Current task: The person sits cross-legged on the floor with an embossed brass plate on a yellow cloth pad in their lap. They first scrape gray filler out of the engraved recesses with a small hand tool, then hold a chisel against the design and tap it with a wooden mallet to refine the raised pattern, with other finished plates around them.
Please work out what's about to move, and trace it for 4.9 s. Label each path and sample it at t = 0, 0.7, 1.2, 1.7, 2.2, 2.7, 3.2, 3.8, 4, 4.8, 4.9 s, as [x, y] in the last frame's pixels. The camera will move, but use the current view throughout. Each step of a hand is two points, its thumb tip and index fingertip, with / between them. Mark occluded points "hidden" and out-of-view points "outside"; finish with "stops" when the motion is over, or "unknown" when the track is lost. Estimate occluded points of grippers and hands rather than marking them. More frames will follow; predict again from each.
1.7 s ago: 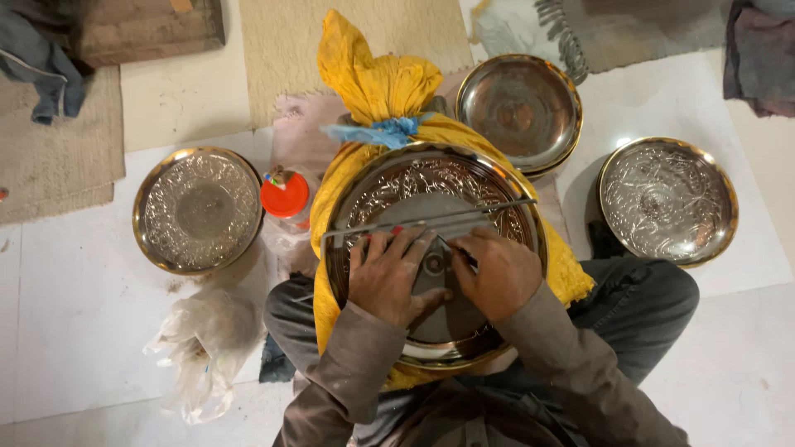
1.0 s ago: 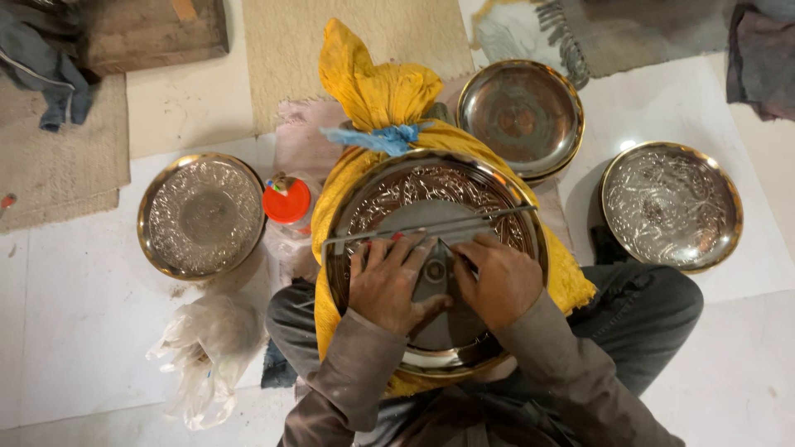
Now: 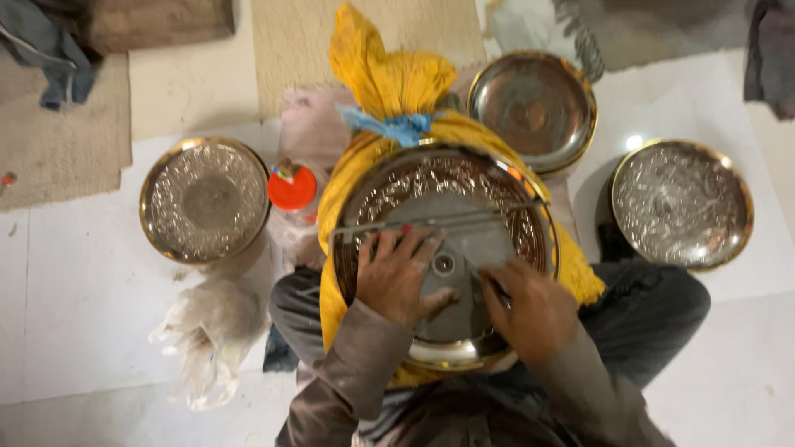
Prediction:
small metal chisel: [489, 282] [490, 286] [468, 250] [484, 278] [493, 282] [471, 251] [492, 286] [469, 253] [494, 286] [470, 253] [480, 271]
right hand: [481, 277]/[482, 265] [481, 276]/[478, 261] [475, 270]/[473, 257] [480, 274]/[480, 265] [485, 278]/[484, 263] [475, 266]/[474, 254] [482, 279]/[480, 265] [474, 269]/[475, 260] [481, 279]/[479, 266] [470, 269]/[470, 254] [476, 270]/[476, 259]

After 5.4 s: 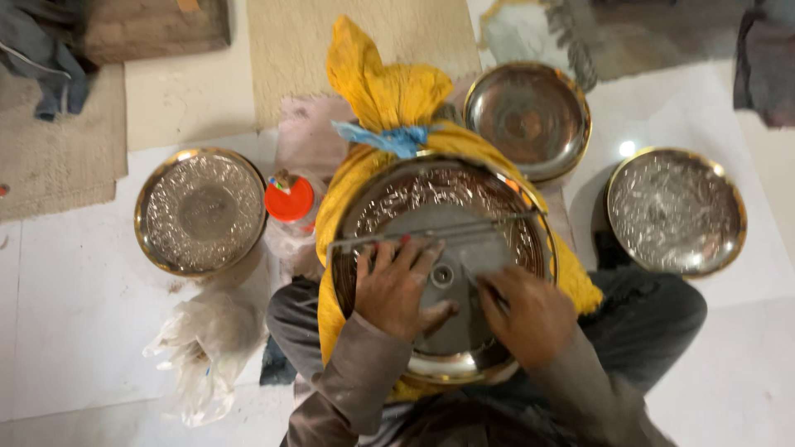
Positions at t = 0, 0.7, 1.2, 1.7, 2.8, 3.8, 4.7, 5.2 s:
small metal chisel: [489, 289] [483, 284] [471, 269] [492, 294] [486, 284] [493, 293] [531, 301] [512, 288]
left hand: [452, 311]/[441, 243] [454, 310]/[441, 243] [451, 313]/[440, 244] [453, 312]/[438, 245] [453, 311]/[441, 244] [454, 313]/[440, 245] [399, 290]/[361, 265] [412, 291]/[371, 284]
right hand: [480, 289]/[479, 278] [477, 284]/[478, 272] [473, 281]/[472, 269] [480, 286]/[480, 273] [480, 281]/[480, 268] [479, 284]/[476, 267] [542, 319]/[540, 297] [514, 297]/[512, 279]

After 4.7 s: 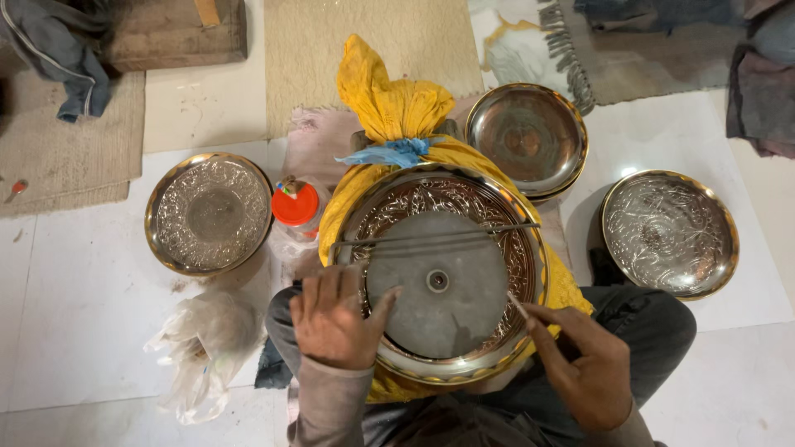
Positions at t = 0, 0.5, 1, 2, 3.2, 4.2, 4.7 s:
gray round sharpening disc: [437, 281] [446, 274] [304, 359] [265, 433] stops
small metal chisel: [523, 312] [505, 298] [546, 318] [472, 367] [405, 274] [373, 255] [370, 263]
wooden mallet stick: hidden hidden hidden hidden hidden [660, 293] [509, 278]
left hand: [396, 296]/[359, 269] [408, 297]/[368, 288] [221, 403]/[192, 376] [347, 411]/[331, 371] [405, 276]/[401, 277] [395, 280]/[374, 234] [393, 290]/[370, 244]
right hand: [534, 329]/[533, 307] [507, 307]/[505, 289] [553, 317]/[552, 289] [506, 334]/[498, 326] [492, 255]/[480, 250] [575, 328]/[577, 304] [548, 319]/[547, 267]

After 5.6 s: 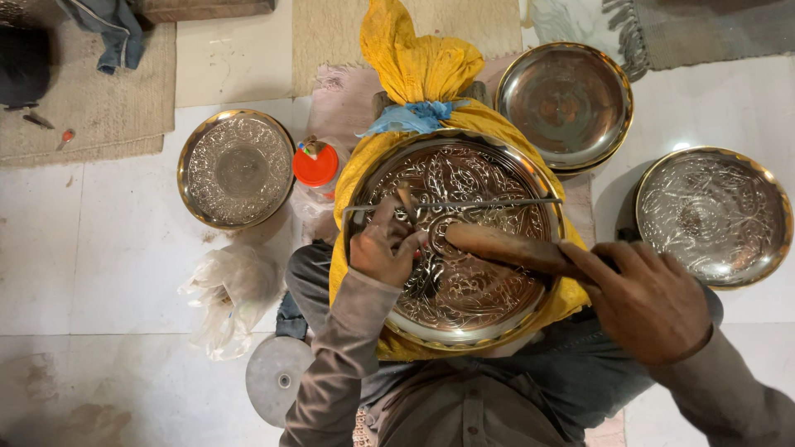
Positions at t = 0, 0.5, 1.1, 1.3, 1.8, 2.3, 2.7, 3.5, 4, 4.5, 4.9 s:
small metal chisel: [410, 211] [411, 205] [412, 204] [414, 204] [415, 204] [417, 204] [417, 203] [421, 203] [419, 205] [430, 216] [428, 216]
wooden mallet stick: [528, 253] [519, 172] [469, 146] [472, 144] [475, 153] [475, 171] [473, 155] [475, 157] [481, 166] [520, 205] [502, 170]
left hand: [424, 234]/[407, 201] [423, 228]/[409, 194] [417, 227]/[413, 195] [418, 229]/[415, 189] [423, 228]/[417, 192] [421, 230]/[417, 192] [423, 230]/[419, 194] [422, 230]/[420, 189] [424, 232]/[418, 189] [433, 241]/[431, 201] [430, 240]/[428, 204]
right hand: [586, 288]/[567, 239] [570, 211]/[558, 155] [528, 189]/[502, 131] [535, 191]/[511, 131] [541, 198]/[506, 148] [540, 199]/[512, 143] [531, 202]/[505, 145] [529, 203]/[514, 142] [539, 217]/[520, 154] [568, 247]/[557, 197] [541, 221]/[528, 164]

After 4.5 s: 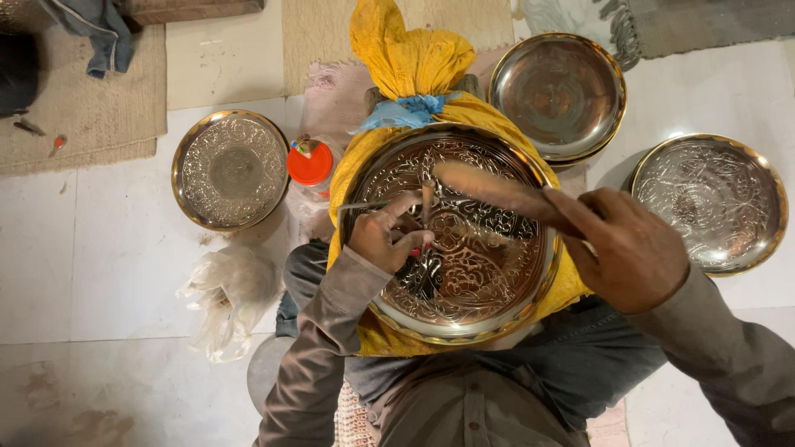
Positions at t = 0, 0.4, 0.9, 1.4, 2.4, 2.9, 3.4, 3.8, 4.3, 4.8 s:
wooden mallet stick: [515, 197] [496, 162] [486, 173] [486, 172] [495, 168] [501, 163] [511, 163] [503, 185] [504, 185] [497, 185]
left hand: [430, 236]/[426, 196] [427, 235]/[424, 199] [425, 235]/[419, 199] [426, 236]/[423, 199] [428, 237]/[432, 196] [428, 239]/[433, 197] [429, 238]/[438, 196] [430, 241]/[439, 198] [431, 241]/[443, 197] [430, 241]/[437, 202]
right hand: [565, 238]/[553, 188] [537, 213]/[522, 156] [540, 205]/[516, 155] [540, 204]/[523, 149] [542, 211]/[532, 152] [550, 210]/[544, 155] [548, 212]/[548, 154] [555, 222]/[537, 174] [554, 228]/[537, 178] [550, 219]/[539, 166]

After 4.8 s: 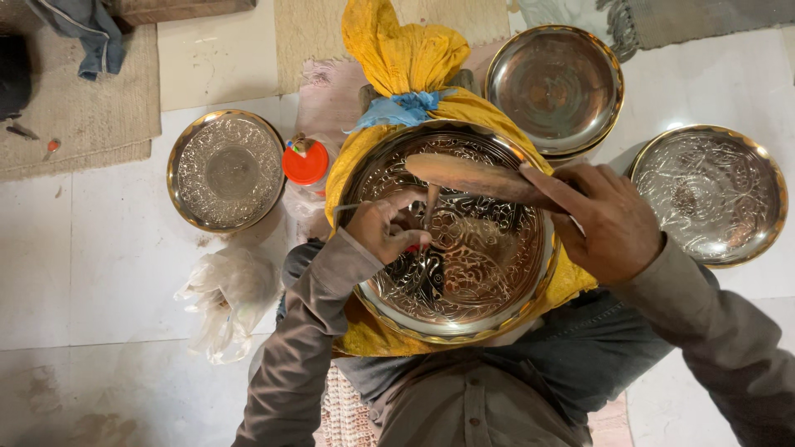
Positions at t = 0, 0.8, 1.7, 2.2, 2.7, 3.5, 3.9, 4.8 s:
small metal chisel: [429, 214] [448, 223] [447, 222] [450, 221] [444, 220] [415, 217] [418, 221] [421, 221]
wooden mallet stick: [494, 181] [528, 200] [539, 205] [571, 181] [540, 212] [515, 176] [482, 187] [505, 152]
left hand: [428, 239]/[435, 200] [436, 256]/[449, 218] [436, 252]/[446, 213] [436, 251]/[448, 211] [438, 249]/[452, 204] [423, 247]/[419, 218] [423, 247]/[420, 209] [426, 250]/[424, 206]
right hand: [549, 215]/[537, 161] [563, 254]/[561, 199] [574, 251]/[575, 202] [577, 246]/[588, 192] [583, 264]/[577, 214] [573, 220]/[554, 164] [547, 210]/[518, 160] [547, 213]/[524, 158]

